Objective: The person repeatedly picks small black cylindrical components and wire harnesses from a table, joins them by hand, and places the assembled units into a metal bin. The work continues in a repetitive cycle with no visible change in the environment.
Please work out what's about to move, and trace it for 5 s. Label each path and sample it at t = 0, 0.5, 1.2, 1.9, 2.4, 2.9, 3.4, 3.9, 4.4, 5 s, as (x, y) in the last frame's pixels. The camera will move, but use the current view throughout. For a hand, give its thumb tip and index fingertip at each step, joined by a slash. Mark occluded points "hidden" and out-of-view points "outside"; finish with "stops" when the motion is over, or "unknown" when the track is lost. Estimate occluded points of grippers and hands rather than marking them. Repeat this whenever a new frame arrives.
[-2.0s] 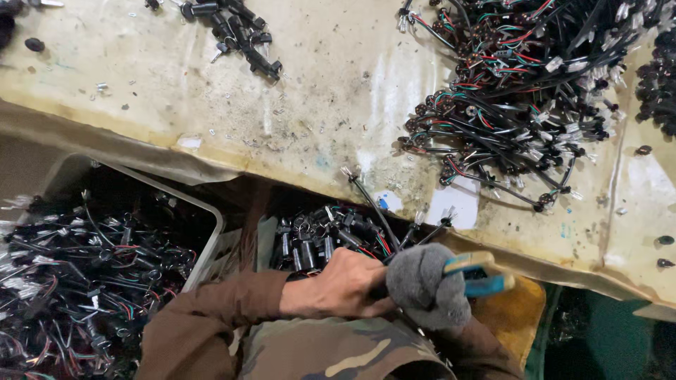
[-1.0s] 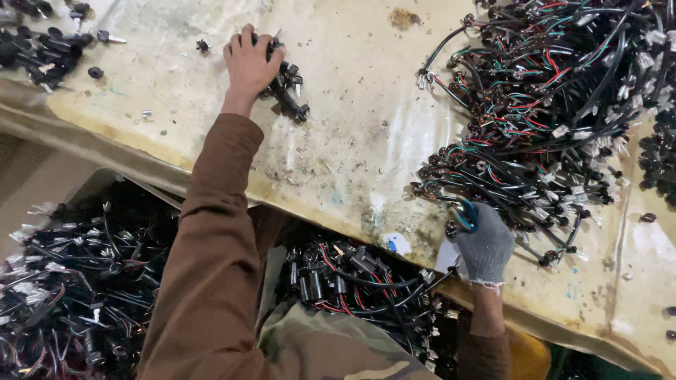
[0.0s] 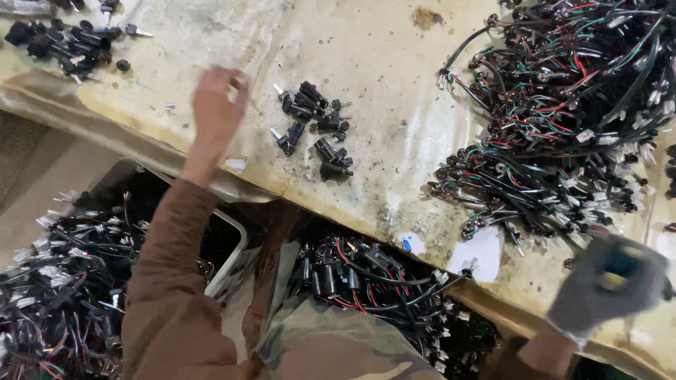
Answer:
blue and yellow pliers: (618, 266) (416, 208) (419, 288) (507, 321) (559, 249) (447, 196) (498, 189) (512, 186) (401, 208) (410, 206)
black lock cylinder with key: (292, 136) (312, 137) (389, 279) (410, 314) (382, 296) hidden hidden hidden hidden hidden
black wire harness: hidden (460, 194) (381, 224) (411, 252) (430, 327) (425, 293) (425, 293) (425, 293) hidden hidden
black lock cylinder with key: (334, 172) (334, 172) (334, 172) (334, 172) (334, 172) (334, 172) (334, 172) (334, 172) (334, 172) (372, 204)
black wire harness: hidden hidden hidden hidden hidden hidden hidden (487, 181) (464, 200) (472, 207)
left hand: (247, 81)/(243, 76) (314, 152)/(312, 128) (391, 304)/(393, 290) (421, 335)/(417, 311) (360, 326)/(392, 322) (350, 317)/(390, 305) (353, 318)/(388, 310) (353, 317)/(389, 307) (329, 183)/(333, 152) (372, 196)/(387, 185)
right hand: (604, 236)/(610, 237) (421, 221)/(421, 199) (398, 295)/(399, 280) (474, 340)/(451, 328) (525, 230)/(523, 235) (440, 184)/(449, 178) (489, 175)/(497, 173) (486, 179)/(493, 177) (406, 206)/(409, 196) (407, 211)/(416, 199)

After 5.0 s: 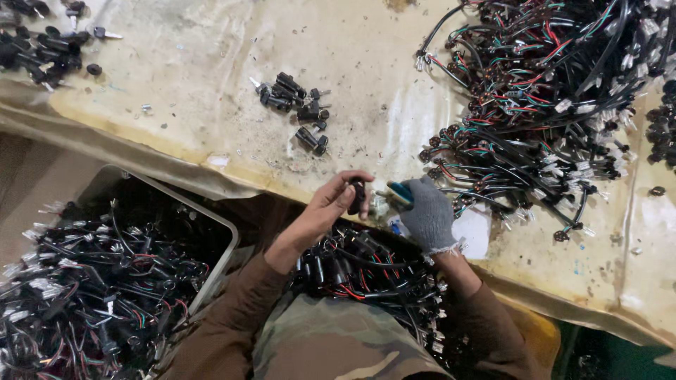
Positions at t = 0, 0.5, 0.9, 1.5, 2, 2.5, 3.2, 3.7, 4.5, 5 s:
blue and yellow pliers: (398, 195) (409, 251) (415, 243) (486, 317) (489, 208) (517, 166) (396, 191) (398, 192) (493, 290) (477, 267)
black lock cylinder with key: (356, 195) (370, 244) (370, 240) (389, 299) (362, 262) hidden hidden hidden hidden hidden
black wire harness: (459, 191) (378, 187) (383, 225) (390, 255) (401, 283) (409, 277) hidden hidden hidden hidden
black lock cylinder with key: (309, 139) (309, 139) (309, 139) (309, 139) (309, 139) (309, 139) (311, 156) (349, 203) (389, 279) (394, 278)
black wire harness: hidden hidden hidden hidden hidden hidden (437, 139) (435, 147) (405, 214) (410, 216)
left hand: (356, 188)/(372, 175) (381, 264)/(384, 245) (381, 257)/(381, 237) (401, 315)/(409, 295) (371, 284)/(375, 266) (339, 305)/(384, 291) (322, 169)/(319, 147) (363, 217)/(373, 202) (398, 291)/(395, 270) (401, 297)/(411, 273)
right hand: (396, 201)/(403, 188) (398, 257)/(391, 238) (382, 248)/(392, 239) (455, 335)/(445, 324) (450, 193)/(449, 208) (492, 148)/(491, 146) (397, 199)/(401, 184) (395, 198)/(407, 190) (455, 299)/(451, 282) (470, 275)/(448, 279)

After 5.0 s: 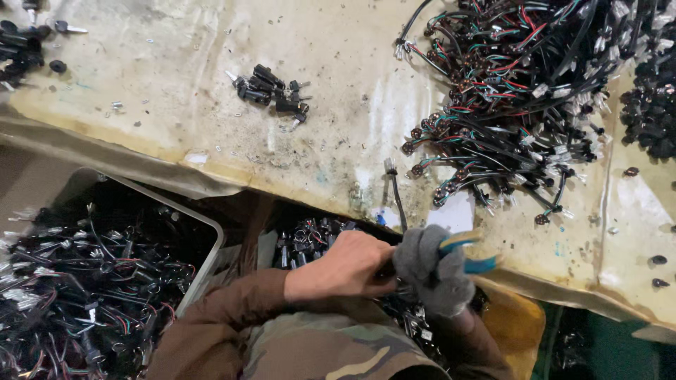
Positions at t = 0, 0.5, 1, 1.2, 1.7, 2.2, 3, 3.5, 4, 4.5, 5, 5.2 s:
blue and yellow pliers: (467, 254) (420, 175) (408, 170) (403, 175) (484, 175) (415, 225) (496, 261) (482, 253) (519, 111) (393, 199) (400, 193) (415, 196)
black wire harness: (399, 206) (403, 266) hidden hidden hidden hidden hidden hidden hidden hidden hidden hidden
black lock cylinder with key: (254, 94) (254, 94) (258, 95) (266, 108) (340, 206) (338, 222) (377, 274) (383, 266) hidden hidden hidden hidden
black wire harness: hidden hidden (450, 161) (450, 163) (450, 156) (404, 172) (399, 216) (411, 208) (409, 261) hidden hidden hidden
black lock cylinder with key: (289, 107) (289, 107) (289, 107) (289, 107) (289, 107) (289, 107) (289, 107) (289, 107) (289, 107) (302, 124) (372, 221) (373, 221)
black wire harness: hidden hidden hidden hidden hidden hidden hidden hidden hidden (440, 174) (452, 171) (453, 181)
left hand: (393, 287)/(402, 264) (344, 221)/(365, 193) (266, 105)/(261, 89) (281, 115)/(263, 97) (363, 214)/(351, 194) (342, 209)/(352, 212) (390, 283)/(391, 265) (385, 277)/(391, 258) (344, 215)/(359, 180) (309, 134)/(300, 116) (378, 224)/(387, 237) (386, 240)/(394, 232)
right hand: (460, 263)/(438, 268) (421, 172)/(419, 162) (402, 177)/(409, 168) (406, 188)/(407, 169) (456, 160)/(467, 161) (385, 223)/(397, 212) (506, 288)/(462, 269) (456, 264)/(442, 256) (499, 97)/(510, 99) (382, 206)/(390, 189) (396, 196)/(402, 184) (399, 202)/(412, 194)

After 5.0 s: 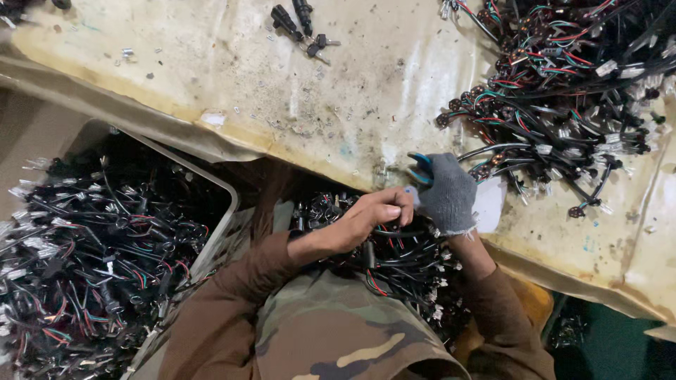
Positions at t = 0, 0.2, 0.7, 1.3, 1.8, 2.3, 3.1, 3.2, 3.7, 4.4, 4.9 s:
blue and yellow pliers: (419, 170) (437, 177) (433, 228) (503, 278) (475, 124) (406, 170) (448, 190) (513, 227) (440, 220) (537, 249) (571, 78)
black lock cylinder with key: (393, 209) (394, 208) (387, 217) (397, 267) hidden hidden hidden hidden hidden hidden hidden
black wire harness: (481, 151) (483, 163) (395, 156) (402, 195) (430, 246) hidden hidden hidden hidden hidden hidden
black lock cylinder with key: (303, 14) (303, 14) (303, 14) (303, 14) (303, 14) (312, 29) (417, 213) (433, 207) (446, 220) (433, 250) hidden
black wire harness: hidden hidden hidden hidden hidden (467, 141) (488, 155) (501, 159) (417, 153) (436, 191) (437, 248)
left hand: (396, 208)/(403, 220) (403, 225)/(411, 216) (393, 242)/(394, 218) (408, 287)/(412, 265) (348, 288)/(388, 290) outside (393, 186)/(402, 193) (401, 196)/(412, 193) (405, 235)/(408, 210) (400, 257)/(420, 235) (367, 194)/(392, 159)
right hand: (414, 173)/(423, 161) (419, 182)/(434, 174) (396, 209)/(410, 204) (487, 289)/(467, 287) (464, 115)/(481, 110) (409, 172)/(416, 161) (430, 188)/(443, 176) (461, 199)/(482, 194) (415, 201)/(430, 191) (520, 255)/(489, 240) (531, 74)/(557, 76)

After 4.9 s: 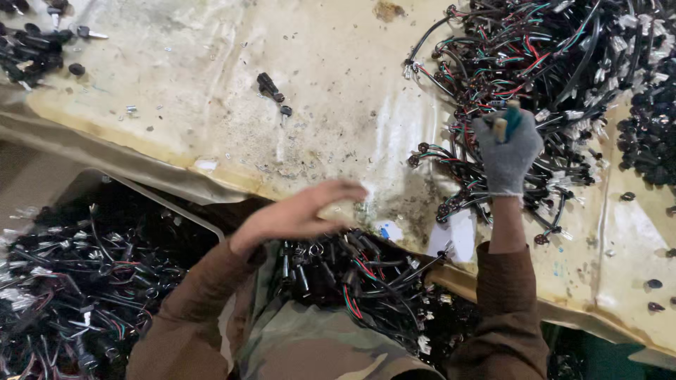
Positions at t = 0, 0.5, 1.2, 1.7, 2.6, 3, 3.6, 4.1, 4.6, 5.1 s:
blue and yellow pliers: (507, 123) (417, 202) (461, 187) (446, 207) (383, 203) (392, 223) (391, 218) (389, 236) (463, 259) (402, 251)
black lock cylinder with key: (270, 88) (284, 96) (341, 162) (341, 162) (334, 126) (344, 183) (344, 194) (347, 201) (369, 243) (362, 248)
black wire harness: hidden (451, 165) (431, 158) (432, 157) (403, 155) stops
black wire harness: hidden hidden hidden hidden hidden (425, 179) (421, 177) (424, 189) (426, 196) (394, 196)
left hand: (345, 228)/(366, 195) (273, 105)/(273, 92) (406, 190)/(413, 166) (399, 180)/(403, 171) (339, 142)/(336, 123) (338, 171)/(352, 181) (344, 189)/(354, 194) (341, 198)/(357, 194) (384, 256)/(387, 244) (374, 263)/(368, 247)
right hand: (475, 121)/(496, 122) (414, 185)/(417, 180) (426, 181)/(431, 174) (418, 192)/(431, 191) (386, 217)/(383, 200) (391, 235)/(385, 213) (387, 232)/(392, 211) (394, 242)/(387, 224) (404, 243)/(415, 236) (382, 249)/(391, 242)

